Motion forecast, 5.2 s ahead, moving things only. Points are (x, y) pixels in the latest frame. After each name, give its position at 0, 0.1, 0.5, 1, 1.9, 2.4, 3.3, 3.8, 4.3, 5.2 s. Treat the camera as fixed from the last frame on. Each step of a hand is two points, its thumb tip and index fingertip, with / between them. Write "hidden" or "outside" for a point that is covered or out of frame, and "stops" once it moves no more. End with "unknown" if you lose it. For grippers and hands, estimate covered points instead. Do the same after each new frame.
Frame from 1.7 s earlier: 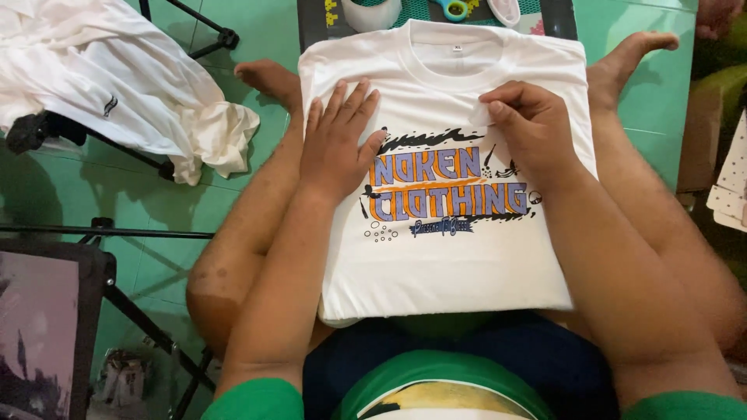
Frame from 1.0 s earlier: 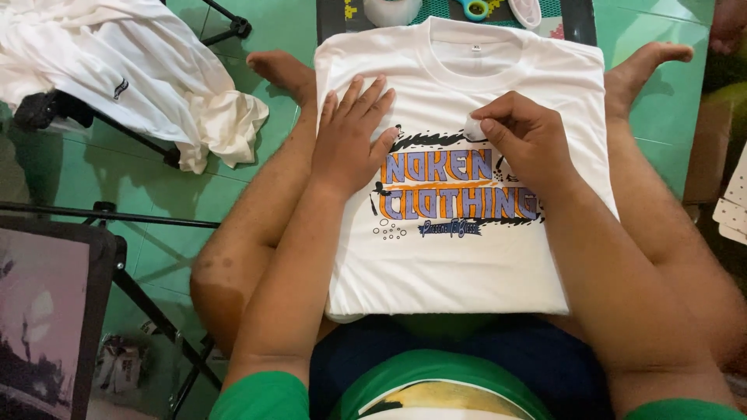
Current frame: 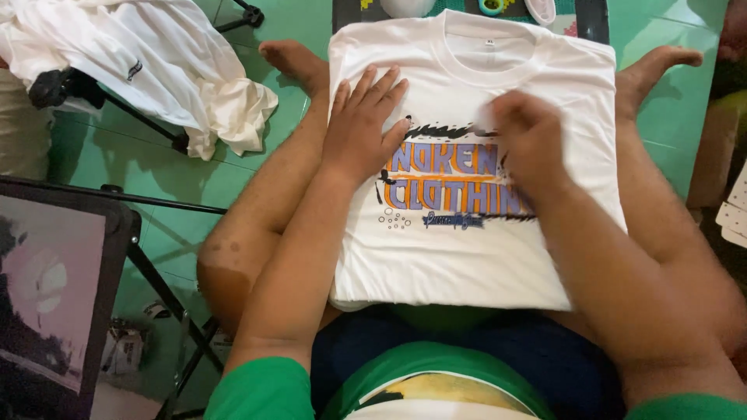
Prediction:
small piece of clear tape: (483, 118) (530, 92) (492, 115) (485, 117) (532, 94) (488, 116) (527, 95) (496, 109) (488, 116) (498, 108)
right hand: (495, 113)/(492, 118) (538, 84)/(537, 81) (501, 108)/(496, 101) (498, 111)/(488, 103) (540, 90)/(537, 81) (496, 110)/(491, 102) (536, 86)/(533, 80) (509, 99)/(501, 95) (500, 105)/(491, 104) (508, 98)/(500, 98)

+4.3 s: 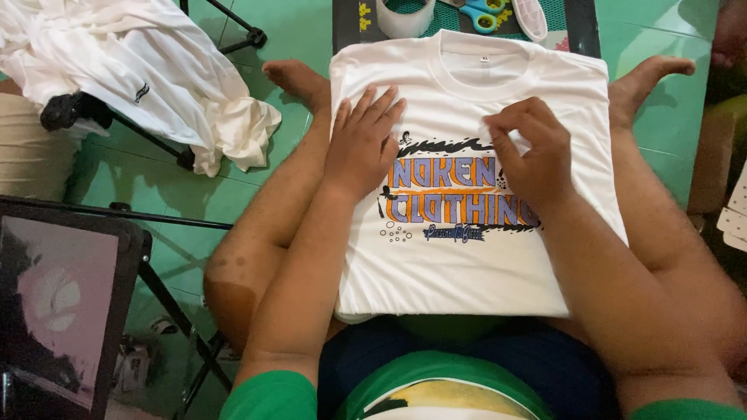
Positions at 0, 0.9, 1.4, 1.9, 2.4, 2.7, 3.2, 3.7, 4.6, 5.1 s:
small piece of clear tape: (483, 131) (493, 122) (450, 163) (471, 139) (480, 132) (480, 133) (476, 140) (465, 154) (489, 131) (437, 174)
left hand: (392, 136)/(406, 104) (392, 138)/(406, 104) (392, 138)/(406, 105) (393, 137)/(404, 103) (393, 136)/(406, 104) (393, 137)/(406, 103) (393, 137)/(406, 104) (394, 137)/(406, 102) (398, 128)/(403, 97) (409, 152)/(412, 126)
right hand: (495, 119)/(485, 118) (502, 113)/(495, 113) (463, 156)/(453, 159) (482, 134)/(471, 127) (489, 124)/(481, 122) (489, 123)/(480, 121) (485, 131)/(476, 131) (478, 146)/(467, 139) (500, 126)/(490, 118) (444, 175)/(441, 166)

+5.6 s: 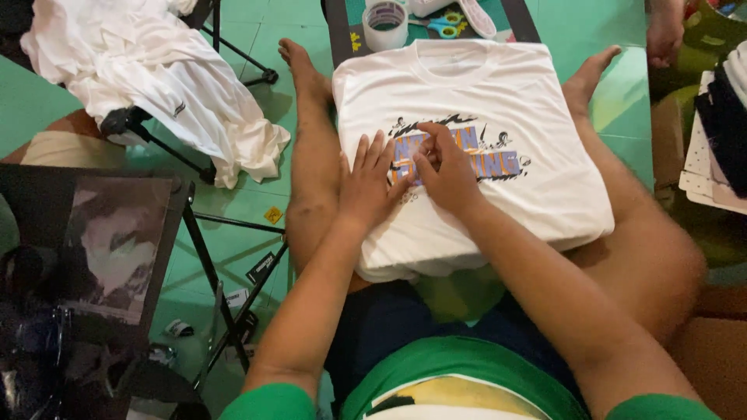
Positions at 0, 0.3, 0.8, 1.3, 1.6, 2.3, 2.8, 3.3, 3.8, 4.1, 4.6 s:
white printed T-shirt: (458, 156) (462, 148) (469, 148) (467, 176) (473, 185) stops
small piece of clear tape: (414, 149) (416, 145) (426, 148) (461, 169) (470, 181) (469, 178) (425, 210) (460, 182) (425, 231) (460, 199) (430, 223)
small black table with green mat: (430, 33) (430, 33) (427, 27) (395, 60) (396, 71) (390, 80) stops
left hand: (411, 177)/(391, 143) (412, 155)/(387, 132) (370, 132)/(373, 137) (368, 184)/(371, 181) (373, 202)/(375, 197) (363, 200)/(343, 172) (451, 251)/(415, 184) (452, 254)/(411, 185) stops
right hand: (419, 157)/(419, 130) (426, 151)/(425, 143) (436, 151)/(437, 145) (465, 169)/(461, 164) (473, 179)/(472, 174) (473, 177)/(472, 171) (435, 215)/(430, 210) (464, 177)/(462, 179) (430, 234)/(430, 236) (464, 194)/(468, 194) (434, 229)/(437, 236)

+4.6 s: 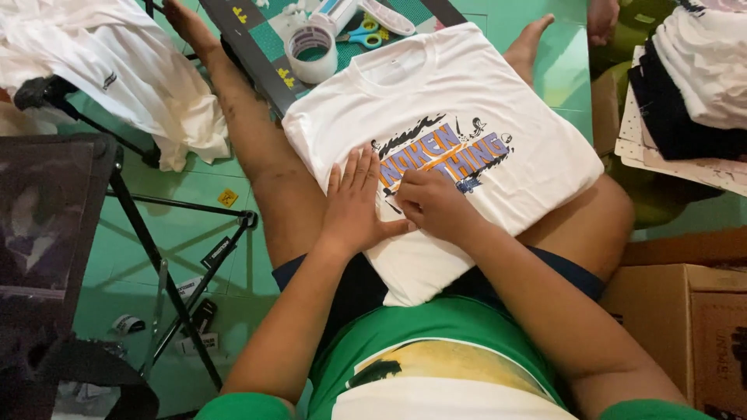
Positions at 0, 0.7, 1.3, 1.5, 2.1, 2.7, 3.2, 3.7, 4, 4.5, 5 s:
small piece of clear tape: (396, 196) (397, 195) (399, 197) (427, 174) (431, 168) (448, 157) (430, 167) (427, 166) (429, 166) (440, 163) (432, 166)
right hand: (400, 202)/(402, 209) (404, 198)/(408, 204) (407, 200)/(407, 204) (435, 169)/(435, 172) (439, 163)/(437, 166) (455, 154)/(454, 150) (439, 166)/(433, 162) (434, 162)/(429, 155) (437, 162)/(432, 155) (446, 161)/(455, 145) (439, 163)/(440, 162)

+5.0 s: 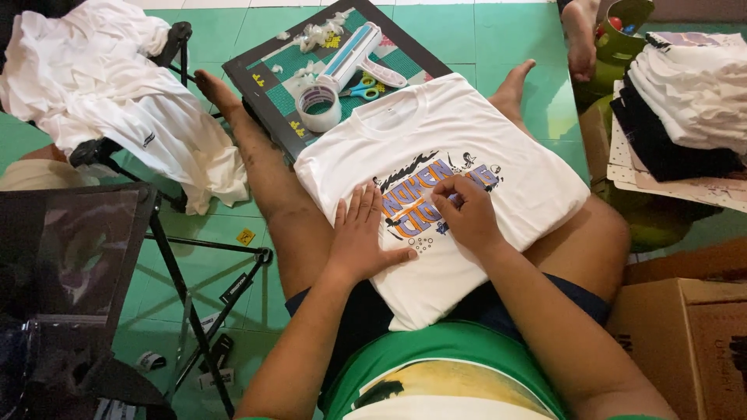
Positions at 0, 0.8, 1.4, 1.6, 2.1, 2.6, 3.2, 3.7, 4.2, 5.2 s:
small piece of clear tape: (430, 197) (433, 196) (410, 222) (410, 221) (413, 221) (416, 218) (427, 208) (443, 194) (428, 213) (433, 208)
left hand: (420, 253)/(380, 193) (420, 255)/(378, 194) (418, 256)/(378, 195) (418, 255)/(378, 194) (417, 256)/(378, 195) (418, 256)/(378, 195) (419, 257)/(378, 195) (423, 246)/(383, 188) (438, 245)/(421, 188) (437, 245)/(419, 186)
right hand: (436, 194)/(436, 193) (439, 193)/(442, 192) (415, 225)/(414, 223) (414, 223)/(415, 224) (418, 222)/(420, 222) (424, 220)/(423, 222) (431, 208)/(427, 208) (451, 192)/(449, 190) (434, 214)/(432, 212) (439, 211)/(438, 209)

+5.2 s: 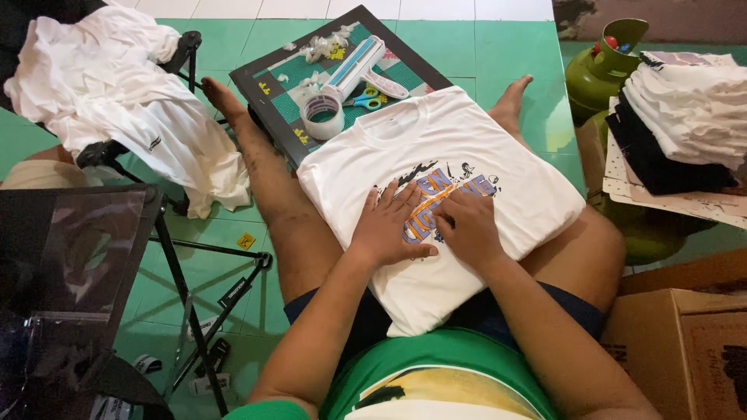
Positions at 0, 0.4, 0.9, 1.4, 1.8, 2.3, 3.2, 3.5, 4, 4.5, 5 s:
small piece of clear tape: (432, 215) (454, 198) (457, 199) (462, 215) (444, 228) (448, 224) (454, 222) (480, 207) (469, 213) (482, 206) (479, 195)
right hand: (438, 217)/(437, 215) (461, 196)/(461, 195) (461, 197)/(468, 197) (469, 213)/(470, 211) (451, 231)/(447, 229) (454, 225)/(450, 223) (460, 221)/(455, 220) (491, 207)/(487, 204) (472, 215)/(472, 210) (490, 207)/(489, 200) (484, 193)/(484, 194)

